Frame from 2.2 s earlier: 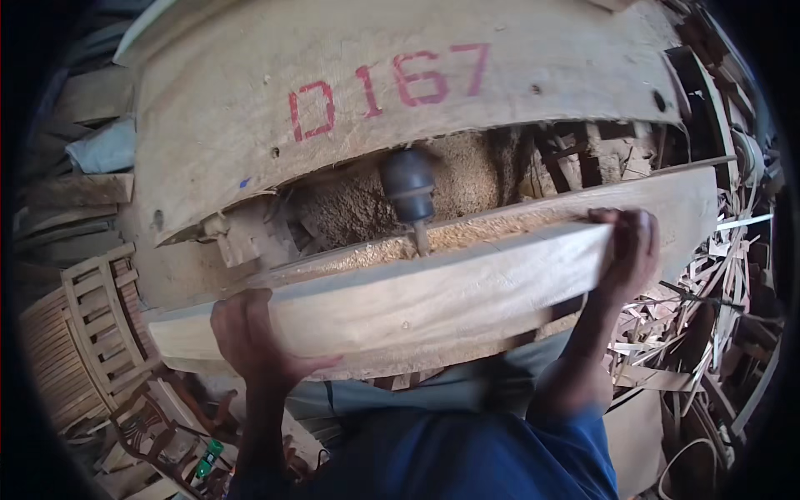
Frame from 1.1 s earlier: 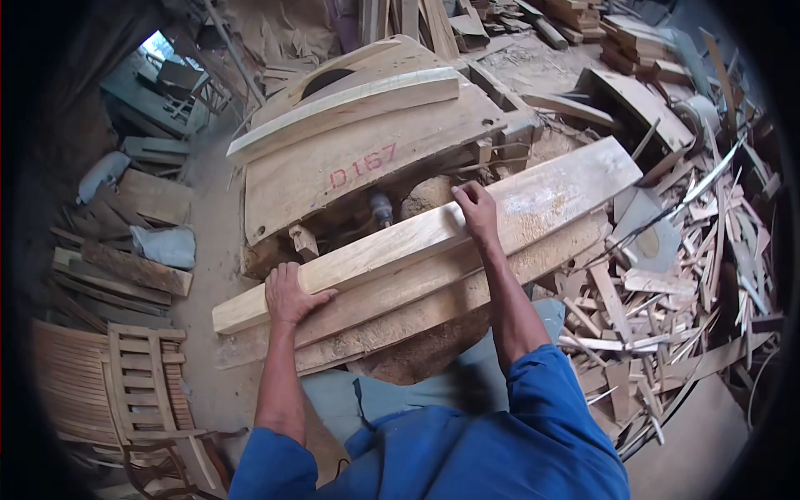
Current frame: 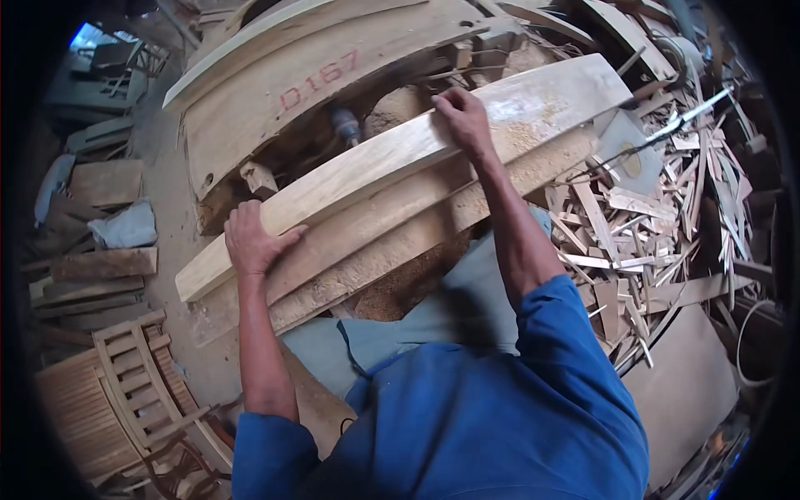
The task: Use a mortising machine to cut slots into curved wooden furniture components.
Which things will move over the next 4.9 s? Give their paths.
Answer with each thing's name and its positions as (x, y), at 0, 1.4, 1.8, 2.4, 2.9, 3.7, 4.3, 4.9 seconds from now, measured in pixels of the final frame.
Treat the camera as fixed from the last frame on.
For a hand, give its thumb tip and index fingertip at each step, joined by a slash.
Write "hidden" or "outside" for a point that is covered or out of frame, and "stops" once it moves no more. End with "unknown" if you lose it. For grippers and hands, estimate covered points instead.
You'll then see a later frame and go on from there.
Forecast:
curved wooden rail with slots and pencil marks: (322, 195) (329, 250) (347, 227) (379, 209) (384, 196) (387, 191) (386, 194) (381, 185)
left hand: (303, 230)/(264, 212) (303, 289)/(260, 270) (315, 281)/(274, 240) (317, 263)/(270, 233) (307, 251)/(272, 226) (296, 249)/(272, 230) (310, 255)/(272, 232) (308, 242)/(274, 227)
right hand: (434, 99)/(438, 105) (476, 208)/(487, 180) (494, 156)/(502, 137) (536, 115)/(526, 113) (539, 105)/(528, 105) (553, 104)/(528, 105) (558, 104)/(531, 101) (549, 91)/(524, 92)

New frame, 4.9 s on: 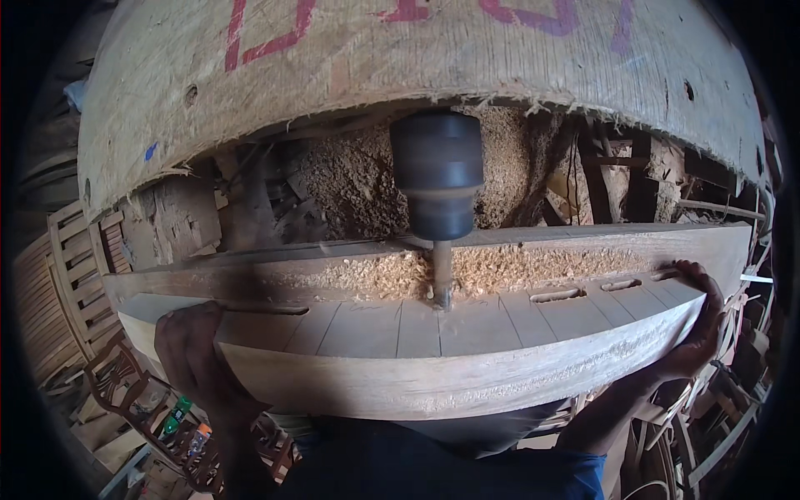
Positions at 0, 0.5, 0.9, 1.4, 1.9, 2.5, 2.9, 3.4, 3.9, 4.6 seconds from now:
curved wooden rail with slots and pencil marks: (448, 357) (449, 346) (447, 345) (428, 366) (427, 365) (426, 359) (430, 349) (436, 346) (419, 370) (415, 364)
left hand: (274, 357)/(213, 309) (272, 350)/(209, 309) (270, 346)/(211, 304) (258, 345)/(203, 290) (259, 346)/(201, 294) (260, 344)/(198, 302) (258, 342)/(198, 304) (272, 350)/(209, 305) (247, 340)/(197, 292) (250, 348)/(193, 300)
right hand: (719, 319)/(701, 270) (729, 293)/(709, 242) (719, 286)/(705, 245) (688, 353)/(678, 318) (697, 342)/(686, 305) (710, 323)/(699, 276) (718, 302)/(704, 253) (718, 272)/(702, 228) (681, 348)/(678, 314) (697, 338)/(687, 297)

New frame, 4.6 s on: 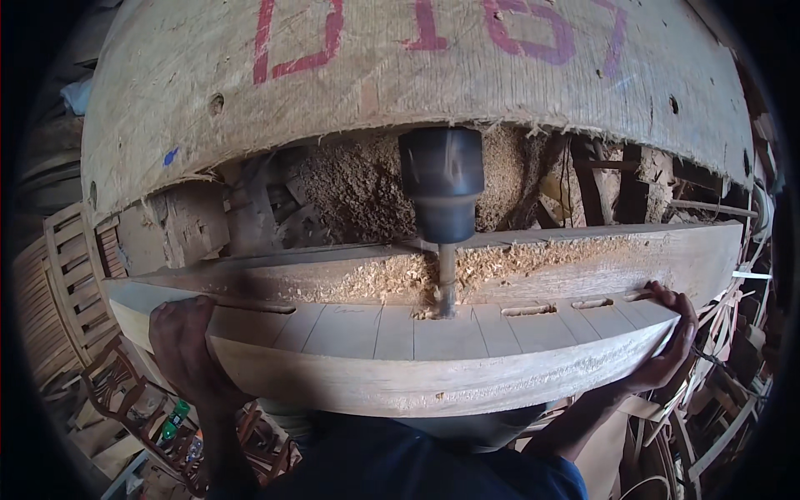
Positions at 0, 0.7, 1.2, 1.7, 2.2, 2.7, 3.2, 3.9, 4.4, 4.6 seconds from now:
curved wooden rail with slots and pencil marks: (420, 361) (425, 355) (434, 350) (403, 366) (399, 367) (397, 365) (401, 356) (407, 349) stops
left hand: (256, 350)/(199, 303) (250, 348)/(202, 308) (270, 348)/(211, 302) (245, 342)/(190, 298) (245, 351)/(186, 299) (240, 354)/(186, 305) (250, 354)/(190, 311) (260, 353)/(194, 318) (258, 349)/(198, 317) (265, 346)/(196, 302)
right hand: (688, 333)/(678, 293) (701, 312)/(690, 268) (697, 305)/(689, 263) (674, 346)/(667, 308) (684, 345)/(673, 301) (689, 338)/(676, 293) (698, 315)/(686, 266) (708, 278)/(688, 227) (706, 257)/(683, 217) (698, 279)/(680, 243)

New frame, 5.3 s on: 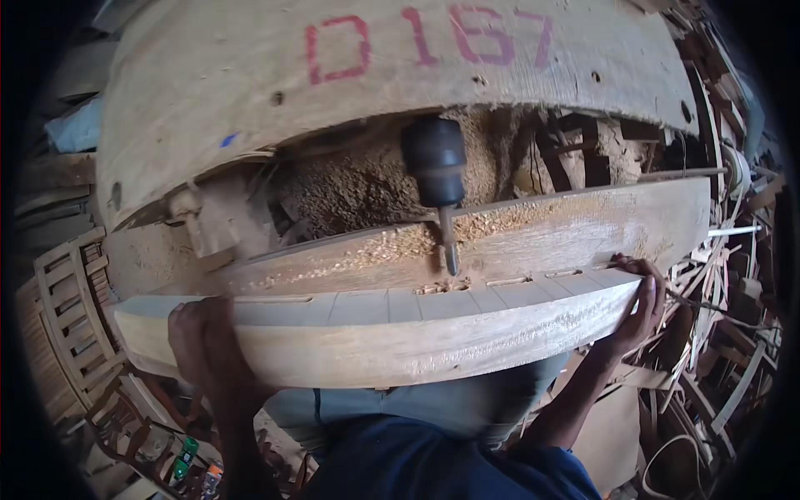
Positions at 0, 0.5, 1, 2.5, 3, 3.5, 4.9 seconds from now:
curved wooden rail with slots and pencil marks: (422, 336) (425, 329) (422, 327) (428, 307) (431, 310) (438, 327) (439, 319)
left hand: (308, 365)/(223, 297) (268, 344)/(220, 306) (265, 348)/(221, 316) (276, 349)/(217, 316) (281, 359)/(228, 329) (271, 340)/(225, 305) (271, 342)/(221, 303)
right hand: (651, 282)/(640, 259) (664, 274)/(650, 246) (671, 270)/(650, 238) (679, 232)/(655, 196) (669, 196)/(648, 171) (663, 268)/(652, 245) (678, 250)/(658, 222)

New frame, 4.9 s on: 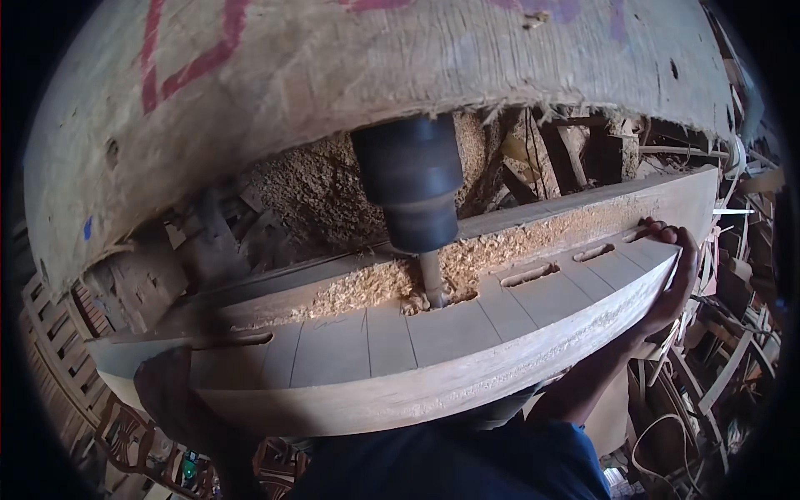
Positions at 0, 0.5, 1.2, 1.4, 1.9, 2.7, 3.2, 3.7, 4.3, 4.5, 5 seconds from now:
curved wooden rail with slots and pencil marks: (425, 366) (434, 351) (441, 368) (439, 356) (446, 346) (462, 355) (450, 374) (436, 378) (419, 360) (410, 356) (415, 349)
left hand: (242, 380)/(180, 350) (246, 375)/(179, 351) (260, 387)/(187, 348) (265, 382)/(189, 349) (311, 427)/(243, 379) (307, 442)/(246, 388) (302, 447)/(235, 397) (278, 434)/(216, 379) (254, 424)/(192, 369) (239, 404)/(173, 358) (265, 404)/(185, 347)
right hand: (692, 260)/(673, 224) (683, 242)/(678, 214) (688, 271)/(676, 242) (695, 246)/(682, 213) (697, 167)/(682, 142) (695, 180)/(685, 170) (698, 199)/(683, 181) (691, 220)/(679, 205) (687, 224)/(667, 200) (685, 237)/(662, 213) (681, 237)/(661, 218)

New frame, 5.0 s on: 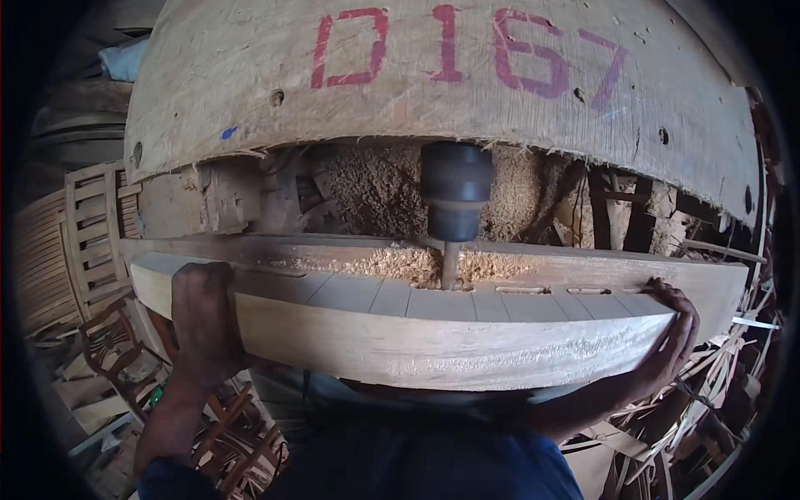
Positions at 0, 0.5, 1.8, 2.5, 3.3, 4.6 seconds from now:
curved wooden rail with slots and pencil marks: (419, 334) (437, 345) (445, 367) (444, 359) (446, 352) (408, 339)
left hand: (269, 350)/(227, 268) (260, 325)/(241, 271) (284, 354)/(250, 307) (268, 332)/(244, 294) (260, 323)/(233, 284) (230, 311)/(196, 268)
right hand: (687, 318)/(673, 296) (710, 364)/(675, 320) (712, 331)/(694, 301) (719, 321)/(697, 298) (718, 324)/(700, 300) (701, 348)/(683, 313)

